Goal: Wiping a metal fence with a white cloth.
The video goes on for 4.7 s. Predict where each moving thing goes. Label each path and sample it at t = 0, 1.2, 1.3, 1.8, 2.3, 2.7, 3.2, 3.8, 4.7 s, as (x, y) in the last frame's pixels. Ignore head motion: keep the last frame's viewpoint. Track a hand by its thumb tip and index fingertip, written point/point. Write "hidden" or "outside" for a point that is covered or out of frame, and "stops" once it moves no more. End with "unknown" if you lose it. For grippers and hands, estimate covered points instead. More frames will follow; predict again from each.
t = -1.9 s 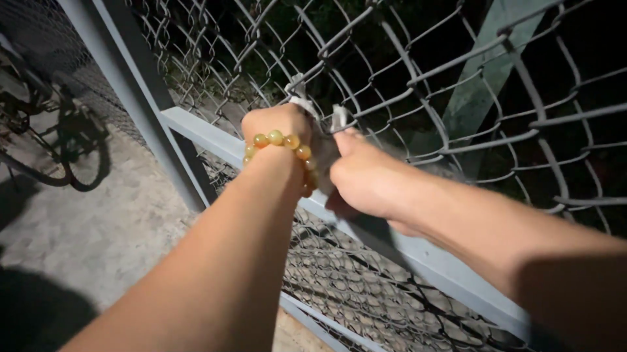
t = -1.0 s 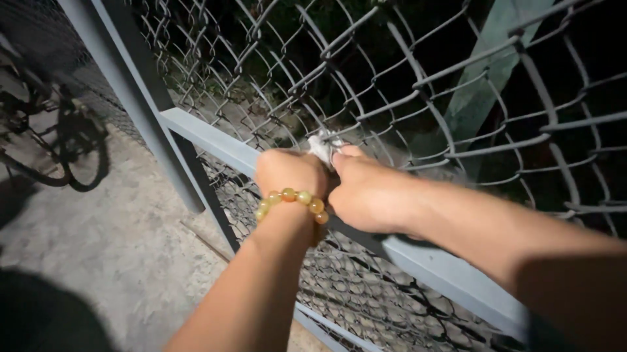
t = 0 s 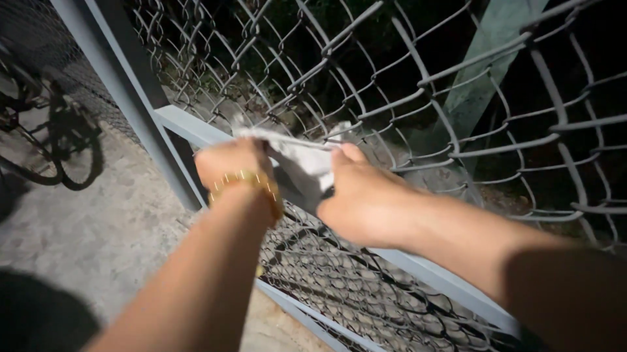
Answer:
white cloth: (299, 158) (316, 152) (321, 126) (322, 130) (316, 167) (322, 174) (305, 156) (295, 136) (303, 133)
left hand: (270, 143)/(270, 150) (288, 136)/(281, 151) (296, 133)/(290, 151) (310, 112)/(310, 122) (296, 177)/(285, 180) (291, 183)/(281, 191) (260, 144)/(256, 144) (285, 91)/(287, 89) (284, 108)/(277, 93)
right hand: (337, 208)/(347, 148) (343, 200)/(344, 157) (339, 191)/(316, 172) (338, 195)/(333, 171) (325, 195)/(313, 161) (334, 211)/(337, 190) (330, 211)/(340, 147) (322, 202)/(333, 142) (324, 197)/(341, 138)

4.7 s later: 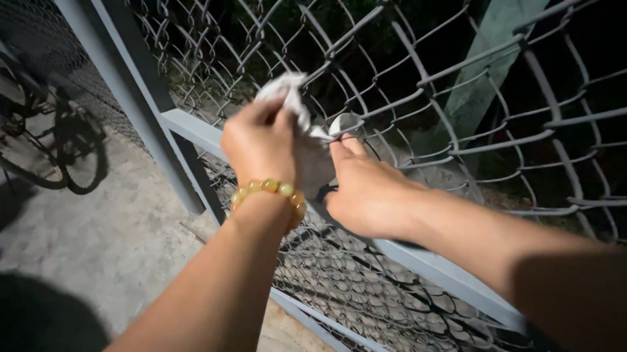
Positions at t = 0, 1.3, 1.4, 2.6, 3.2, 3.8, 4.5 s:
white cloth: (308, 132) (321, 164) (322, 162) (318, 162) (322, 167) (328, 145) (326, 139)
left hand: (289, 108)/(282, 94) (299, 167)/(292, 173) (298, 165)/(292, 170) (297, 159)/(285, 158) (290, 160)/(287, 160) (330, 158)/(320, 170) (326, 157)/(334, 164)
right hand: (328, 193)/(344, 137) (339, 206)/(351, 162) (342, 211)/(354, 174) (321, 202)/(333, 177) (328, 206)/(341, 193) (343, 190)/(335, 171) (344, 195)/(338, 165)

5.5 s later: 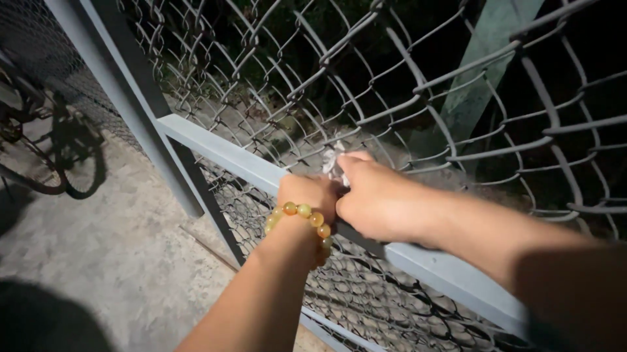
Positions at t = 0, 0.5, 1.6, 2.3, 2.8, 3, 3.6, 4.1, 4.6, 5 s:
white cloth: (335, 164) (331, 152) (325, 154) (324, 149) (329, 152) (338, 163) (324, 146) (333, 167) (304, 159) (327, 168)
left hand: (334, 177)/(326, 186) (340, 166)/(340, 175) (336, 170)/(334, 176) (322, 166)/(322, 172) (331, 168)/(332, 172) (331, 157)/(330, 168) (331, 159)/(330, 169) (336, 182)/(332, 190) (263, 158)/(261, 162) (307, 182)/(298, 186)
right hand: (357, 199)/(342, 164) (339, 196)/(328, 195) (343, 195)/(323, 187) (335, 185)/(316, 181) (337, 197)/(322, 166) (352, 209)/(328, 178) (350, 193)/(328, 177) (354, 201)/(344, 156) (356, 230)/(338, 174) (355, 223)/(341, 165)

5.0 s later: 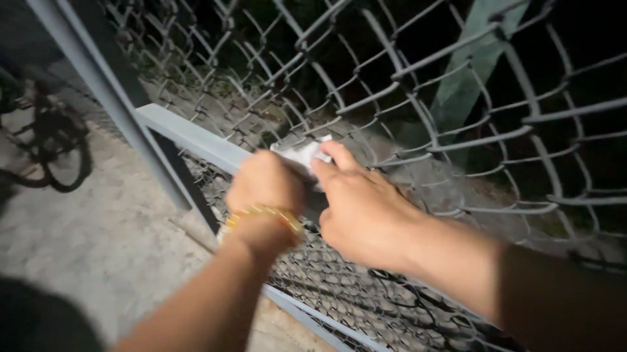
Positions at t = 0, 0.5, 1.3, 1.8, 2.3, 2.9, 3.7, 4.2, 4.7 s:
white cloth: (304, 158) (279, 177) (253, 160) (250, 153) (250, 159) (285, 176) (286, 173) (325, 188) (314, 191)
left hand: (285, 173)/(276, 177) (254, 178)/(250, 179) (244, 209)/(231, 179) (231, 179)/(220, 150) (220, 201)/(236, 156) (260, 212)/(251, 163) (267, 240)/(266, 169) (299, 269)/(312, 198) (299, 271)/(292, 188)
right hand: (331, 214)/(318, 155) (316, 205)/(309, 174) (311, 209)/(285, 189) (308, 197)/(271, 170) (306, 205)/(265, 167) (345, 235)/(313, 191) (339, 239)/(306, 194) (352, 261)/(335, 201) (371, 269)/(338, 205)

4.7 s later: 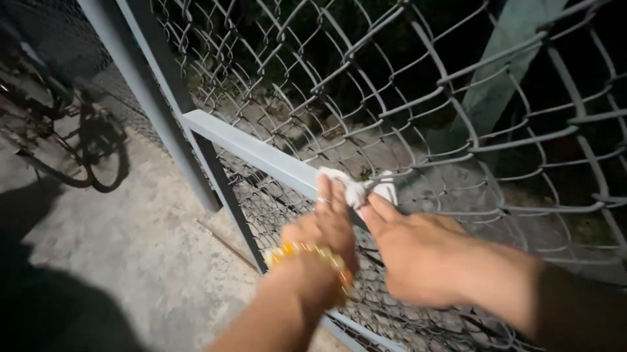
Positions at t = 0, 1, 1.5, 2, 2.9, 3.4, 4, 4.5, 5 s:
white cloth: (356, 190) (355, 182) (346, 182) (342, 185) (314, 167) (315, 160) (344, 178) (307, 155) (339, 174)
left hand: (341, 264)/(334, 187) (346, 264)/(340, 180) (341, 267)/(332, 188) (329, 264)/(324, 192) (327, 243)/(318, 193) (279, 246)/(276, 214) (270, 242)/(266, 214) (273, 250)/(270, 225) (274, 231)/(271, 209)
right hand: (411, 266)/(378, 205) (405, 245)/(372, 194) (381, 241)/(350, 202) (387, 247)/(349, 199) (354, 216)/(328, 181) (351, 216)/(325, 167) (400, 245)/(354, 221) (341, 214)/(317, 184) (391, 228)/(352, 195)

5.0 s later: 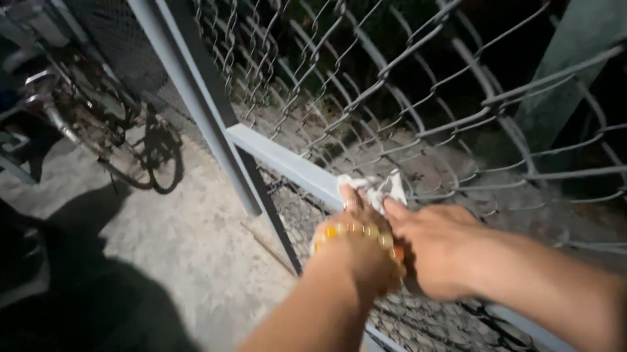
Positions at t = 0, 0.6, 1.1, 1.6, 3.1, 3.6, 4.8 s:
white cloth: (374, 190) (344, 176) (341, 170) (339, 174) (358, 198) (360, 188) (358, 195)
left hand: (308, 244)/(306, 221) (301, 254)/(297, 236) (298, 259)/(294, 242) (330, 224)/(321, 208) (344, 249)/(335, 201) (354, 249)/(349, 209) (344, 257)/(343, 211)
right hand: (428, 254)/(387, 215) (378, 236)/(345, 213) (371, 239)/(362, 219) (378, 233)/(359, 196) (403, 274)/(363, 221) (404, 263)/(376, 202) (422, 271)/(399, 239)

